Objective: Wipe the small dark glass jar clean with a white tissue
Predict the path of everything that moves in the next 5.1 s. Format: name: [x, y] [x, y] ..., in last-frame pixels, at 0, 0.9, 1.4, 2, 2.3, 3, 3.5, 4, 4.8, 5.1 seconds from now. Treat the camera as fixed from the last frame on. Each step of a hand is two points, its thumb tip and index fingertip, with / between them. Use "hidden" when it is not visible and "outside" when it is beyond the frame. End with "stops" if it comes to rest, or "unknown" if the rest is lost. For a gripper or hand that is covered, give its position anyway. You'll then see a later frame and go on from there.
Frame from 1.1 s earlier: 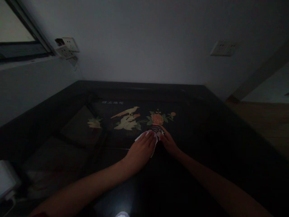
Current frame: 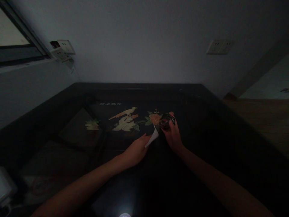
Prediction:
small dark glass jar: [166, 122] [159, 127] [149, 134] [143, 128] [143, 130] [143, 142] [141, 144] [147, 147] stops
white tissue: [153, 137] [153, 154] [153, 154] [153, 154] [150, 153] [160, 139] [148, 141] [150, 138] [143, 141] [145, 139]
left hand: [149, 145]/[159, 140] [147, 128]/[152, 129] [146, 135]/[150, 127] [134, 123]/[147, 125] [134, 125]/[146, 125] [136, 139]/[147, 136] [143, 150]/[148, 138] [141, 145]/[148, 137] [142, 146]/[151, 142] [141, 146]/[152, 144]
right hand: [167, 123]/[169, 113] [159, 135]/[161, 117] [152, 146]/[149, 123] [167, 158]/[151, 149] [163, 157]/[147, 150] [163, 135]/[164, 137] [160, 150]/[150, 137] [156, 148]/[151, 135] [151, 157]/[143, 140] [153, 152]/[145, 138]

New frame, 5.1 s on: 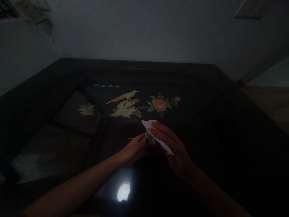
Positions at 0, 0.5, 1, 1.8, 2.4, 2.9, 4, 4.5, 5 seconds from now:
small dark glass jar: [151, 140] [147, 128] [147, 128] [148, 122] [145, 124] [154, 118] [151, 120] [151, 121] [146, 122]
white tissue: [157, 135] [172, 129] [173, 132] [158, 119] [155, 122] [166, 116] [160, 115] [160, 118] [156, 119]
left hand: [147, 139]/[159, 135] [138, 127]/[152, 125] [138, 127]/[149, 124] [154, 122]/[156, 117] [153, 119]/[157, 116] [150, 119]/[157, 114] [149, 119]/[157, 115] [150, 120]/[157, 115] [152, 119]/[156, 116]
right hand: [162, 147]/[151, 129] [180, 123]/[168, 125] [179, 126]/[169, 126] [158, 136]/[155, 118] [156, 135]/[153, 120] [161, 127]/[163, 110] [161, 130]/[164, 112] [160, 130]/[162, 112] [157, 133]/[152, 118]

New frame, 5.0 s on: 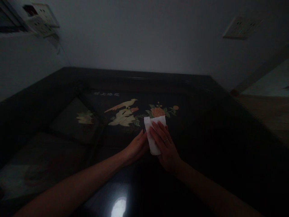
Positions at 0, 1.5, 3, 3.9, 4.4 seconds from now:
small dark glass jar: [145, 132] [153, 127] [151, 134] [157, 132] [154, 133]
white tissue: [154, 133] [162, 131] [157, 132] [167, 126] [164, 129]
left hand: [150, 130]/[155, 126] [146, 127]/[154, 124] [156, 139]/[156, 125] [150, 132]/[152, 126] [157, 139]/[156, 129]
right hand: [156, 145]/[151, 129] [172, 148]/[160, 119] [160, 141]/[154, 128] [169, 136]/[166, 120] [164, 135]/[161, 122]

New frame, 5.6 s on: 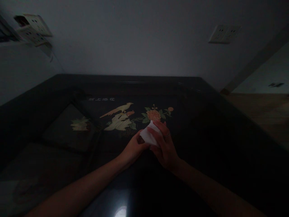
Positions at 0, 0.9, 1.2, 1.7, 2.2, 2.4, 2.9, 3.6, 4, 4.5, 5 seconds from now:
small dark glass jar: [143, 139] [154, 136] [152, 136] [147, 137] [154, 135] [153, 136] [151, 138] [150, 140] [151, 139] [152, 137] [151, 139]
white tissue: [150, 134] [161, 129] [161, 130] [152, 131] [158, 129] [160, 128] [159, 131] [158, 133] [160, 131] [160, 131] [159, 134]
left hand: [153, 145]/[151, 132] [153, 144]/[154, 130] [153, 141]/[155, 133] [152, 140]/[154, 131] [151, 139]/[155, 131] [152, 142]/[154, 131] [153, 143]/[153, 132] [153, 145]/[154, 133] [153, 144]/[154, 133] stops
right hand: [151, 146]/[148, 129] [166, 130]/[156, 126] [165, 130]/[159, 121] [157, 138]/[151, 127] unknown

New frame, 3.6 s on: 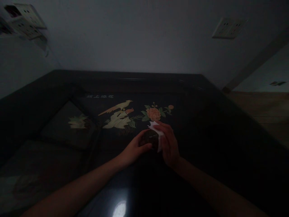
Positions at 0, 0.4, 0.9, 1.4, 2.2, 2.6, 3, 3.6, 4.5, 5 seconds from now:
small dark glass jar: [150, 139] [151, 138] [152, 136] [150, 138] [146, 139] [150, 137] [152, 137] [150, 137] [156, 134] [148, 136]
white tissue: [158, 132] [160, 130] [160, 130] [159, 133] [152, 133] [160, 131] [159, 127] [158, 133] [164, 132] [156, 135]
left hand: [153, 145]/[154, 131] [152, 143]/[153, 131] [151, 141]/[153, 130] [152, 141]/[153, 130] [155, 144]/[155, 131] [155, 145]/[154, 129] [153, 143]/[154, 130] [153, 144]/[153, 129] [152, 139]/[146, 129] [157, 147]/[148, 125]
right hand: [162, 137]/[153, 127] [165, 132]/[155, 125] [165, 132]/[156, 124] [162, 135]/[154, 124] [157, 139]/[148, 129] [164, 130]/[153, 125] [166, 129]/[155, 126] [163, 134]/[154, 124] [170, 128]/[159, 123] [159, 136]/[156, 123]

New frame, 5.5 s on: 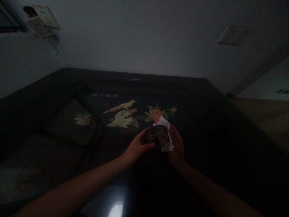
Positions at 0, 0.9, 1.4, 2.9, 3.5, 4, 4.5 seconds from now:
small dark glass jar: [156, 136] [149, 138] [153, 135] [150, 138] [157, 137] [150, 140] [157, 139]
white tissue: [166, 131] [158, 135] [163, 129] [159, 138] [164, 127] [160, 137] [165, 130]
left hand: [158, 146]/[155, 128] [157, 145]/[156, 130] [152, 139]/[155, 129] [157, 144]/[156, 131] [157, 144]/[155, 133] [158, 150]/[155, 133] [159, 149]/[155, 134]
right hand: [170, 128]/[163, 123] [160, 141]/[158, 125] [166, 132]/[159, 123] [162, 140]/[157, 128] [171, 127]/[157, 126] [162, 142]/[154, 132] [171, 129]/[158, 125]

